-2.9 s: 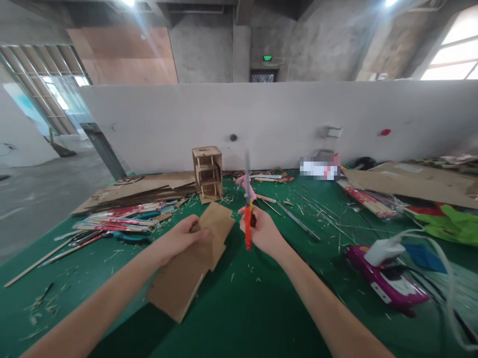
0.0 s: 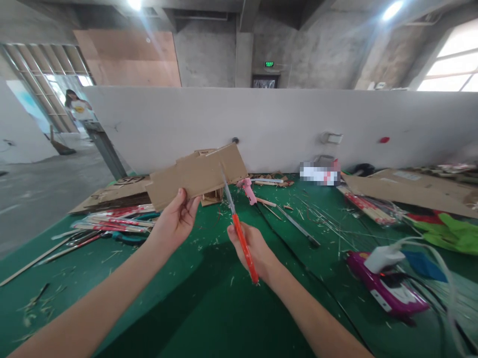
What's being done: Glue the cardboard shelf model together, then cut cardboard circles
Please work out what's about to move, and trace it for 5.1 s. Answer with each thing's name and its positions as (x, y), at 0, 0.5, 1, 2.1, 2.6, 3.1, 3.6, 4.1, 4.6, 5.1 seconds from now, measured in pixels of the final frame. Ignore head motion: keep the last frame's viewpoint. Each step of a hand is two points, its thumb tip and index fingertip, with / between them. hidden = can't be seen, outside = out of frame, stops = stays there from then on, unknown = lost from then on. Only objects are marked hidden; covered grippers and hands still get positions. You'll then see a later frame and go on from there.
red and yellow scissors: (237, 223) (245, 219) (245, 220) (240, 226) (239, 229) (237, 228) (244, 222) (239, 228) (243, 243) (246, 244)
large notched cardboard sheet: (196, 177) (205, 175) (203, 174) (194, 180) (190, 185) (189, 190) (200, 189) (197, 198) (196, 218) (190, 225)
left hand: (184, 192)/(185, 188) (187, 193)/(188, 186) (186, 194)/(187, 186) (180, 200)/(180, 189) (177, 204)/(176, 195) (177, 209)/(174, 196) (186, 206)/(184, 195) (183, 215)/(181, 204) (188, 228)/(185, 220) (187, 231)/(184, 222)
right hand: (226, 226)/(237, 242) (230, 227)/(237, 240) (230, 227)/(241, 239) (226, 232)/(238, 246) (225, 231)/(240, 248) (225, 229)/(240, 250) (230, 223)/(242, 246) (224, 228)/(234, 256) (230, 235)/(240, 265) (231, 235)/(242, 268)

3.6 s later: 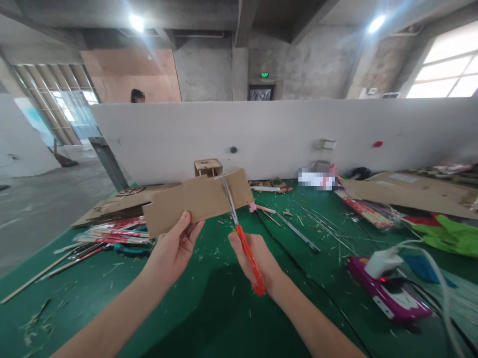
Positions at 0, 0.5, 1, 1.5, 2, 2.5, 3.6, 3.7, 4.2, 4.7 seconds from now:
red and yellow scissors: (240, 232) (235, 237) (240, 251) (242, 252) (281, 252) (289, 210) (296, 218) stops
large notched cardboard sheet: (198, 202) (196, 210) (195, 228) (190, 235) (191, 281) stops
small cardboard square: hidden hidden hidden (230, 225) (230, 225) (233, 227) (238, 245) stops
cream marker pen: (266, 209) (266, 209) (266, 209) (266, 209) (266, 209) (266, 209) (271, 211) (271, 211) (240, 203) (248, 207)
left hand: (186, 216)/(184, 205) (183, 225)/(181, 215) (188, 238)/(185, 229) (187, 241)/(184, 231) (181, 239)/(169, 230) (238, 238)/(231, 217) (242, 259)/(236, 241) (240, 254)/(235, 239) (238, 262)/(233, 253) (238, 266)/(231, 255)
right hand: (229, 232)/(241, 255) (223, 236)/(233, 265) (229, 243)/(240, 273) (231, 243)/(242, 277) (277, 257)/(296, 265) (296, 215)/(297, 213) unknown

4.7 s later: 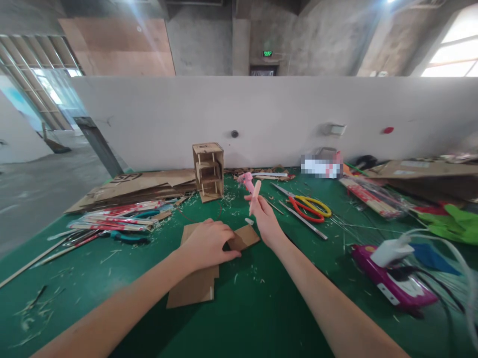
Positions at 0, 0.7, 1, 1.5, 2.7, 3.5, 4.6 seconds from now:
cream marker pen: (255, 194) (257, 233) stops
left hand: (241, 255)/(234, 244) (242, 256)/(230, 242) (242, 256)/(230, 241) (241, 254)/(233, 233) (235, 248)/(234, 221) (233, 245)/(235, 222) (255, 251)/(240, 215)
right hand: (254, 197)/(247, 202) (241, 228)/(244, 230) (241, 227)/(244, 232) (241, 229)/(244, 234) (241, 229)/(245, 235) (241, 231)/(245, 237) (241, 233)/(246, 238)

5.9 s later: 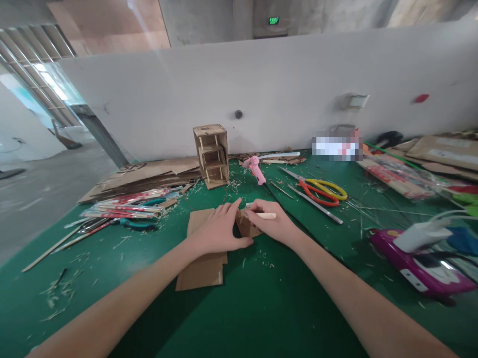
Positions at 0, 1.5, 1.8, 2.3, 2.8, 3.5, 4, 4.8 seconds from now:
left hand: (250, 241)/(242, 199) (243, 237)/(247, 202) (253, 240)/(243, 203) (254, 242)/(245, 201) (253, 241)/(242, 199) (246, 237)/(245, 200) (239, 235)/(246, 200) (237, 232)/(238, 196)

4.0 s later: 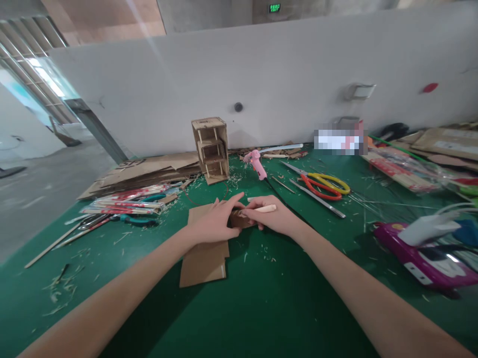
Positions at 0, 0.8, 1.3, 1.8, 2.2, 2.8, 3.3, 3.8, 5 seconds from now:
small cardboard square: (242, 220) (244, 217) (245, 218) (245, 218) (245, 220) (244, 222) (244, 222) (243, 222) (233, 197)
left hand: (240, 230)/(246, 195) (238, 227)/(238, 191) (237, 226)/(240, 191) (235, 226)/(240, 193) (233, 224)/(242, 192) (230, 222)/(242, 193) (230, 223)/(242, 194) (230, 222)/(242, 195) (231, 212)/(230, 192)
right hand: (242, 211)/(247, 216) (245, 209)/(247, 214) (246, 207)/(249, 212) (247, 206)/(250, 212) (244, 209)/(248, 213) (242, 213)/(246, 217) (241, 212)/(247, 218) (242, 212)/(250, 220) (248, 205)/(247, 202)

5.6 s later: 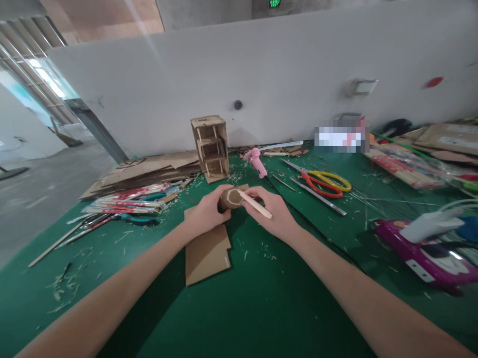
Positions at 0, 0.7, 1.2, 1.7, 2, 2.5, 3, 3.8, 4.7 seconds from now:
cream marker pen: (255, 204) (254, 204) (261, 205) (250, 207) (251, 207) (257, 203) (260, 210) (255, 204) (281, 183)
left hand: (229, 211)/(233, 189) (229, 212)/(236, 190) (230, 212)/(236, 190) (232, 213)/(235, 191) (232, 213)/(235, 190) (231, 213)/(235, 191) (231, 213)/(234, 191) (231, 213)/(233, 190) (254, 192)/(255, 192)
right hand: (246, 205)/(243, 197) (246, 202)/(243, 197) (252, 202)/(251, 203) (242, 208)/(238, 203) (242, 206)/(238, 201) (249, 201)/(248, 200) (251, 209)/(253, 211) (245, 203)/(243, 201) (276, 175)/(274, 181)

